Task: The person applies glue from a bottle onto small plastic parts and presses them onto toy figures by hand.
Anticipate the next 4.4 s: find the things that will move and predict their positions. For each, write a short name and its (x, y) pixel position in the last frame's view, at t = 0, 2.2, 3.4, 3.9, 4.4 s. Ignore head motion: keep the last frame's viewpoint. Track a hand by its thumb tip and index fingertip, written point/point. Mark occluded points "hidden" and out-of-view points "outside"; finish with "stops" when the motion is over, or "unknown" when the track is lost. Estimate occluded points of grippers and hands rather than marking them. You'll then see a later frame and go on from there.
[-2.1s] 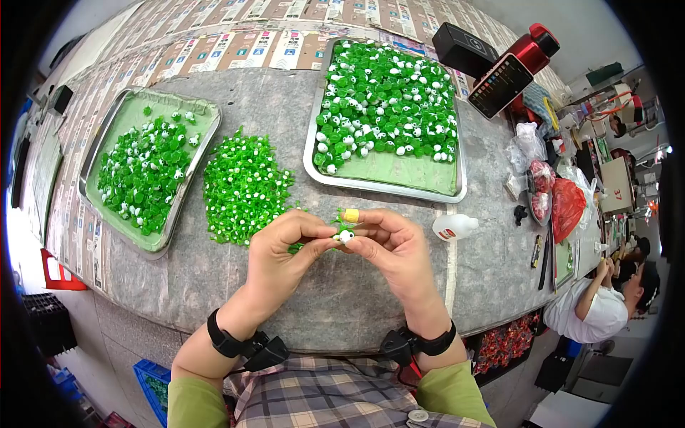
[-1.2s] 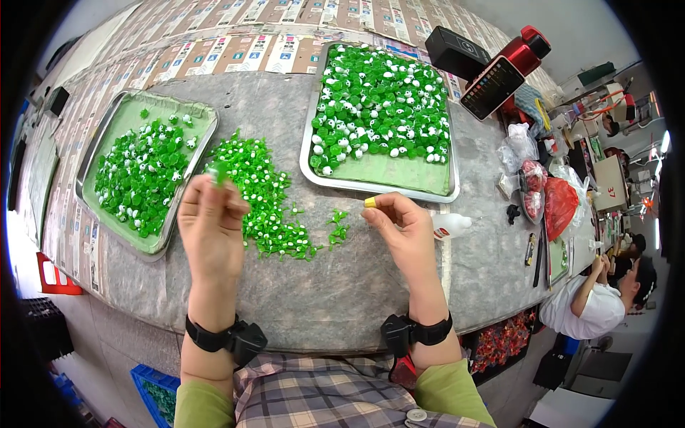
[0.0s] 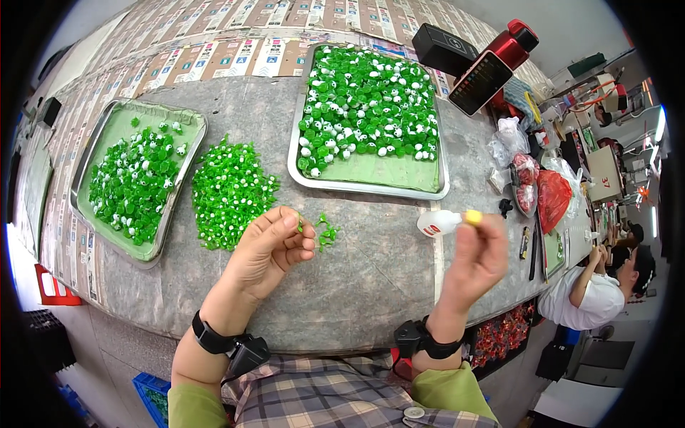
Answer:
white glue bottle: (438, 223) (402, 226) (439, 209) (431, 217) (431, 217)
small green plastic sprig: (300, 227) (311, 228) (301, 216) (296, 214) (295, 211)
left hand: (292, 214)/(297, 222) (301, 224)/(305, 226) (291, 217)/(294, 208) (285, 215)/(289, 207) (283, 213)/(287, 204)
right hand: (451, 230)/(469, 217) (385, 242)/(417, 212) (433, 214)/(444, 195) (393, 191)/(402, 176) (316, 173)/(314, 152)

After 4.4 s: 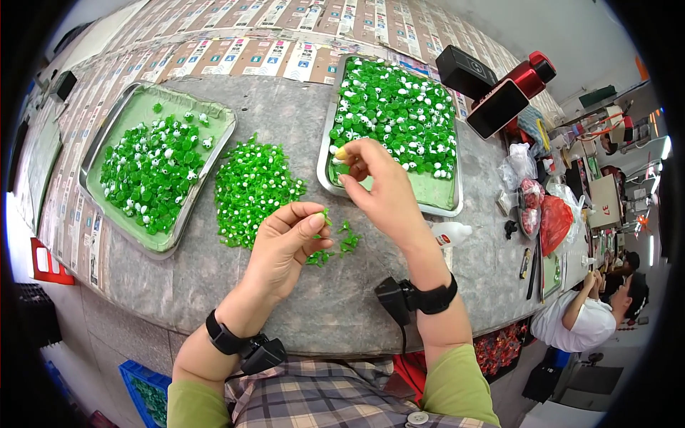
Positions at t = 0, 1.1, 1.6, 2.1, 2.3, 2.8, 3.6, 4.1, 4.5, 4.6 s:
white glue bottle: (451, 233) (451, 233) (451, 233) (451, 233) (451, 233) (451, 233) (451, 233) (448, 233) (459, 213) (458, 225)
green and white toy figure: (341, 166) (360, 237) (355, 242) (356, 245) (355, 243) hidden hidden hidden hidden hidden
small green plastic sprig: (326, 216) (348, 233) (347, 243) (348, 247) (346, 245) hidden hidden hidden hidden hidden
small green plastic sprig: hidden hidden hidden hidden hidden hidden (346, 237) (334, 224) stops
left hand: (316, 217)/(319, 209) (335, 234)/(339, 228) (341, 248)/(341, 240) (343, 251)/(343, 243) (342, 249)/(342, 241) (178, 174)/(202, 160) (334, 241)/(342, 230) (325, 224)/(333, 213) stops
right hand: (348, 182)/(348, 161) (371, 243)/(369, 225) (366, 247)/(363, 232) (365, 246)/(354, 232) (364, 245)/(353, 231) (364, 229)/(368, 224) (378, 237)/(379, 232) (440, 242)/(457, 222) (447, 233)/(467, 203) (447, 241)/(474, 210)

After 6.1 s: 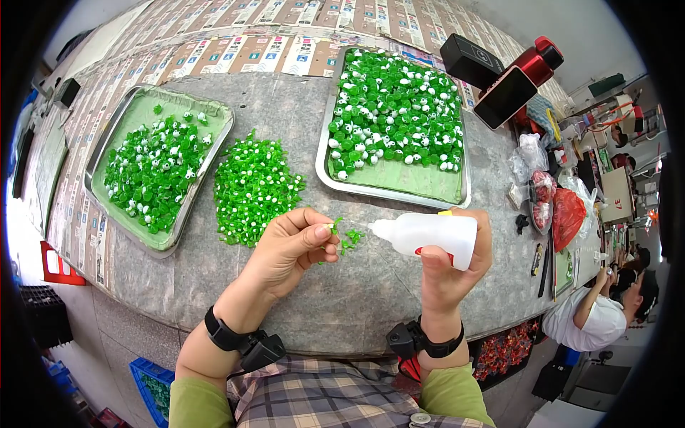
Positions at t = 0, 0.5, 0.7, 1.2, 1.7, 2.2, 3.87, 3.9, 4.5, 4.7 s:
white glue bottle: (430, 236) (427, 242) (423, 242) (463, 222) (456, 230) stops
green and white toy figure: (341, 174) (341, 174) (341, 174) (341, 174) (341, 174) (341, 173) (358, 234) (356, 234) stops
small green plastic sprig: (333, 228) (332, 225) (331, 224) (326, 218) (327, 217) (322, 212) (342, 233) (344, 233) (343, 239) (345, 242)
left hand: (321, 226)/(325, 226) (324, 225)/(323, 215) (324, 226)/(322, 214) (316, 218)/(318, 210) (314, 217)/(316, 208) (311, 212)/(313, 204) (331, 232)/(332, 225) (331, 233)/(332, 226) (339, 246)/(337, 238) (341, 248)/(338, 239)
right hand: (408, 257)/(443, 221) (411, 259)/(442, 226) (408, 259)/(439, 227) (454, 228)/(465, 209) (457, 215)/(471, 208) (347, 175)/(352, 167) (365, 242)/(366, 221) (365, 243)/(366, 221) (362, 244)/(358, 221) (362, 245)/(354, 225)

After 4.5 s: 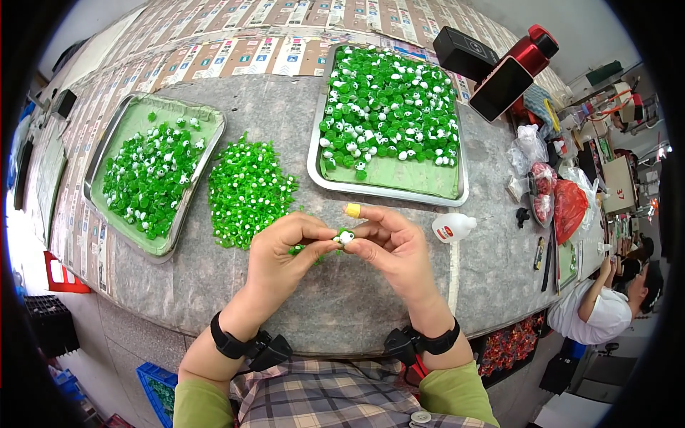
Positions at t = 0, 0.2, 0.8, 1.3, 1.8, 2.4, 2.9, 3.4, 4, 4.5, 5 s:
white glue bottle: (453, 227) (453, 227) (453, 227) (453, 227) (457, 223) (461, 221) (437, 229) (419, 245) (426, 239) (427, 243) (414, 239)
green and white toy figure: (346, 236) (348, 239) (227, 171) hidden hidden hidden hidden hidden hidden hidden hidden
left hand: (334, 246)/(332, 238) (336, 249)/(332, 240) (215, 189)/(228, 182) (287, 207)/(301, 201) (332, 241)/(336, 227) (318, 224)/(323, 216) (315, 226)/(320, 221) (316, 226)/(321, 224) (316, 224)/(320, 227) (315, 224)/(316, 217) unknown
right hand: (356, 244)/(352, 220) (356, 245)/(348, 224) (371, 222)/(372, 216) (364, 238)/(372, 229) (422, 230)/(431, 219) (445, 233)/(458, 211) (414, 249)/(451, 214) (397, 267)/(434, 229) (405, 262)/(442, 223) (422, 264)/(445, 223) (401, 257)/(433, 224)

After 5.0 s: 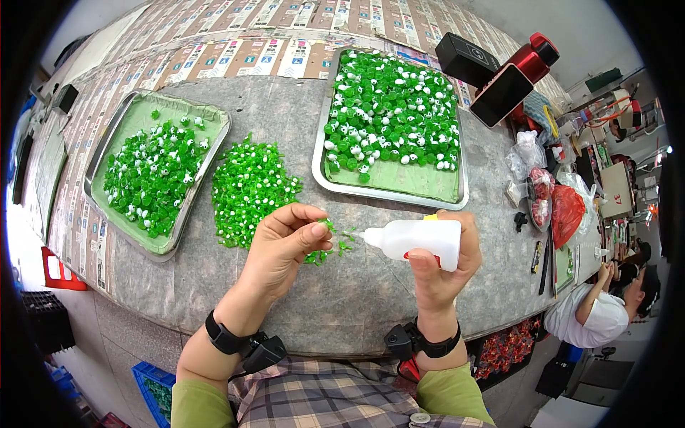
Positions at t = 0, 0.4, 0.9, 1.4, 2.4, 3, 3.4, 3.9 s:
white glue bottle: (417, 241) (463, 213) (456, 230) stops
green and white toy figure: (364, 178) (364, 178) (364, 178) (369, 174) (357, 235) (356, 243) (352, 238) hidden
small green plastic sprig: (327, 224) (327, 223) (326, 221) (327, 220) (341, 236) (344, 246) (341, 239) hidden
right hand: (405, 258)/(435, 226) (458, 218)/(469, 197) (469, 226)/(493, 215) (362, 177)/(384, 174) (362, 246)/(360, 223) (360, 248)/(352, 228) (370, 234)/(362, 223) (355, 236)/(361, 222)

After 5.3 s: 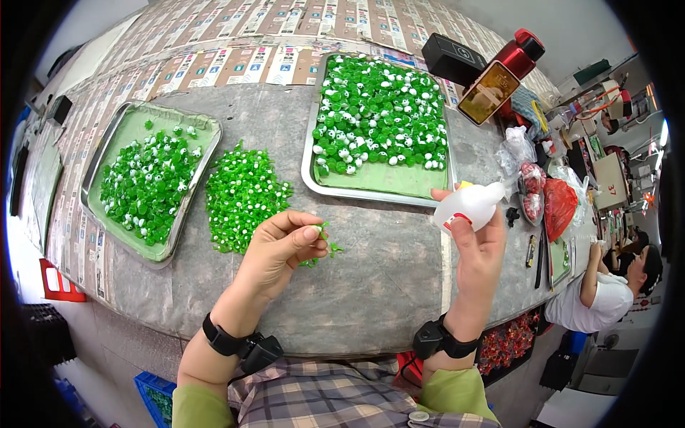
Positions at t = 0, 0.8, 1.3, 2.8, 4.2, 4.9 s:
white glue bottle: (467, 208) (412, 245) (413, 242) (449, 212) (442, 228) (442, 228)
right hand: (454, 221)/(462, 191) (390, 265)/(422, 232) (398, 262)/(425, 229) (443, 217)/(454, 199) (358, 218)/(349, 205) (356, 240)/(354, 220)

